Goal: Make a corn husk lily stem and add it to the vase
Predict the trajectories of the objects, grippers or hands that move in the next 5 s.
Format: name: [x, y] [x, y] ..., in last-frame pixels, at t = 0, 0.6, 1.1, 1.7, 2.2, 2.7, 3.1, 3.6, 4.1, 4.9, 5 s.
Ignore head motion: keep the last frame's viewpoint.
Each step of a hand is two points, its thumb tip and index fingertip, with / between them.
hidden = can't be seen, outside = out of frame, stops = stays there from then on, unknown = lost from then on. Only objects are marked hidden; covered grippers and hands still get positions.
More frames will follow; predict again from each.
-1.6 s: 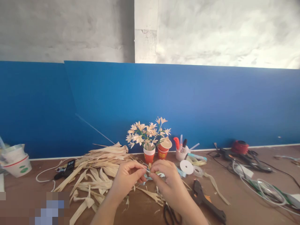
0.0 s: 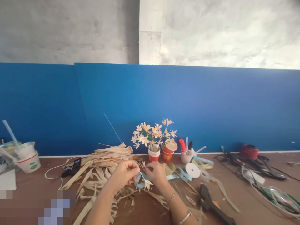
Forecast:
corn husk lily on a wire stem: [141, 174] [146, 169] [146, 169] [146, 171] [147, 170] [147, 170] [149, 174] [151, 181] [151, 182] [149, 180] [150, 183]
light blue ribbon strip: [140, 185] [147, 187] [145, 187] [145, 191] [145, 184] [144, 185] [148, 180] [152, 186] [152, 189] [148, 183] [152, 189]
left hand: [142, 169]/[139, 173] [147, 168]/[143, 173] [146, 168]/[143, 171] [147, 169]/[144, 174] [149, 171]/[148, 173] [149, 170]/[147, 173] [149, 175]/[151, 176] [155, 182]/[154, 183] [155, 184]/[153, 185] [151, 181]/[150, 181] [153, 184]/[150, 185]
right hand: [148, 168]/[146, 170] [152, 170]/[151, 171] [153, 172]/[151, 164] [149, 171]/[147, 175] [151, 171]/[149, 176] [151, 171]/[148, 174] [151, 178]/[151, 181] [155, 186]/[153, 185] [153, 187]/[150, 177] [150, 185]/[152, 187] [153, 188]/[153, 192]

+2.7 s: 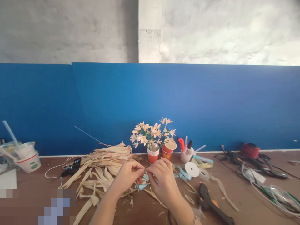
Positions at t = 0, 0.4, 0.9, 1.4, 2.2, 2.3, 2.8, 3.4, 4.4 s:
corn husk lily on a wire stem: [145, 169] [147, 173] [149, 180] [149, 182] [147, 179] [148, 182] [148, 173] [150, 167] [148, 173]
light blue ribbon strip: [142, 184] [147, 179] [150, 185] [150, 188] [146, 183] [150, 189] [146, 185] [151, 189] [149, 178]
left hand: [147, 170]/[146, 173] [148, 175]/[149, 176] [153, 181]/[152, 182] [153, 183]/[151, 184] [149, 180]/[148, 181] [151, 184]/[148, 185] [149, 172]/[146, 174] [152, 168]/[147, 170] [152, 174]/[149, 175]
right hand: [150, 170]/[146, 173] [150, 178]/[149, 180] [153, 185]/[151, 185] [151, 186]/[148, 177] [148, 184]/[150, 186] [151, 187]/[151, 191] [151, 174]/[149, 177] [155, 168]/[152, 171] [150, 179]/[152, 183]

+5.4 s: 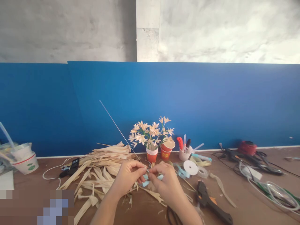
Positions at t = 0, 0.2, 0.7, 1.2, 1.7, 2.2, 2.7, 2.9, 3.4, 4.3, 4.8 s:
corn husk lily on a wire stem: [146, 168] [147, 172] [147, 171] [149, 168] [147, 173] [146, 171] [147, 167] [148, 169] [148, 178] [147, 168] [146, 169]
light blue ribbon strip: [146, 182] [148, 184] [147, 185] [150, 190] [146, 185] [148, 185] [149, 189] [147, 185] [150, 182] [148, 186] [147, 179]
left hand: [149, 169]/[147, 171] [150, 171]/[146, 174] [149, 170]/[146, 174] [151, 168]/[147, 171] [150, 173]/[145, 175] [148, 170]/[144, 175] [148, 168]/[147, 170] [149, 169]/[149, 172] [152, 174]/[147, 178] [148, 170]/[145, 172] [146, 170]/[146, 166]
right hand: [150, 174]/[149, 177] [149, 179]/[151, 182] [149, 174]/[150, 178] [153, 169]/[151, 173] [148, 179]/[151, 181] [148, 179]/[147, 176] [153, 169]/[150, 173] [154, 172]/[150, 175] [152, 184]/[151, 186] [153, 171]/[151, 176] [150, 175]/[150, 178]

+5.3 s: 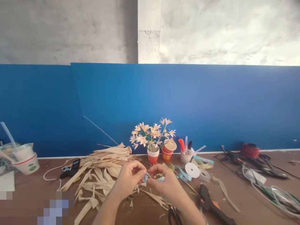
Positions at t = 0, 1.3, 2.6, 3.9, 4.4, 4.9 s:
corn husk lily on a wire stem: [146, 173] [140, 189] [142, 170] [144, 169] [147, 176] [145, 171]
left hand: [147, 171]/[146, 174] [142, 188]/[140, 191] [144, 169]/[140, 172] [145, 168]/[144, 171] [148, 176]/[147, 179] [146, 172]/[145, 171]
right hand: [148, 180]/[149, 177] [154, 170]/[153, 171] [149, 174]/[145, 176] [150, 172]/[144, 173] [148, 182]/[147, 180] [150, 171]/[147, 176]

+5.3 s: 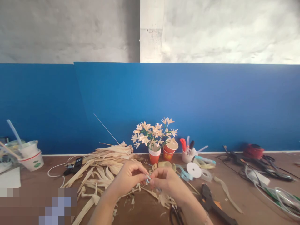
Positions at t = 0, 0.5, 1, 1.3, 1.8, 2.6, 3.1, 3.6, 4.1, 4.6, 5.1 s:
corn husk lily on a wire stem: [148, 177] [146, 177] [145, 175] [147, 168] [147, 174] [147, 168] [149, 175] [148, 173] [149, 177] [148, 170] [148, 175]
left hand: [148, 177]/[148, 177] [147, 173]/[145, 175] [147, 173]/[146, 173] [150, 168]/[146, 170] [149, 171]/[146, 174] [149, 168]/[146, 171] [150, 170]/[146, 174] [150, 173]/[146, 175] [152, 175]/[146, 177] [149, 170]/[147, 172] [150, 171]/[146, 175]
right hand: [149, 182]/[150, 182] [147, 181]/[146, 181] [150, 176]/[149, 180] [151, 173]/[151, 177] [148, 179]/[148, 182] [149, 172]/[150, 177] [149, 178]/[149, 182] [148, 178]/[151, 182] [151, 184]/[152, 188] [150, 175]/[150, 180] [150, 181]/[150, 186]

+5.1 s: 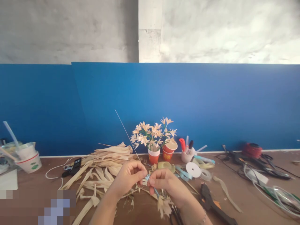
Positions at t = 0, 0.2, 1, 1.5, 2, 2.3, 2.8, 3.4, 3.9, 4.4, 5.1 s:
corn husk lily on a wire stem: [147, 176] [147, 177] [147, 173] [142, 177] [139, 180] [138, 175] [139, 172] [141, 169] stops
light blue ribbon strip: [145, 181] [145, 182] [146, 181] [153, 178] [143, 181] [146, 180] [144, 179] [145, 180] [143, 180] [143, 183] [141, 173]
small corn husk sprig on thin wire: hidden hidden hidden hidden hidden [146, 161] [150, 165] [143, 168] hidden hidden hidden
left hand: [150, 172]/[145, 175] [150, 173]/[145, 176] [148, 171]/[145, 174] [144, 174]/[140, 177] [142, 178]/[137, 181] [140, 172]/[137, 176] [141, 168]/[137, 172] [142, 166]/[138, 170] [142, 167]/[139, 171] [144, 164]/[141, 170] [142, 167]/[141, 167]
right hand: [149, 181]/[149, 187] [150, 183]/[149, 189] [148, 176]/[149, 180] [160, 161]/[156, 160] [153, 166]/[151, 167] [155, 164]/[152, 164] [158, 168]/[153, 169] [149, 172]/[144, 171] [149, 173]/[142, 171] [147, 169]/[143, 171] [143, 171]/[141, 173]

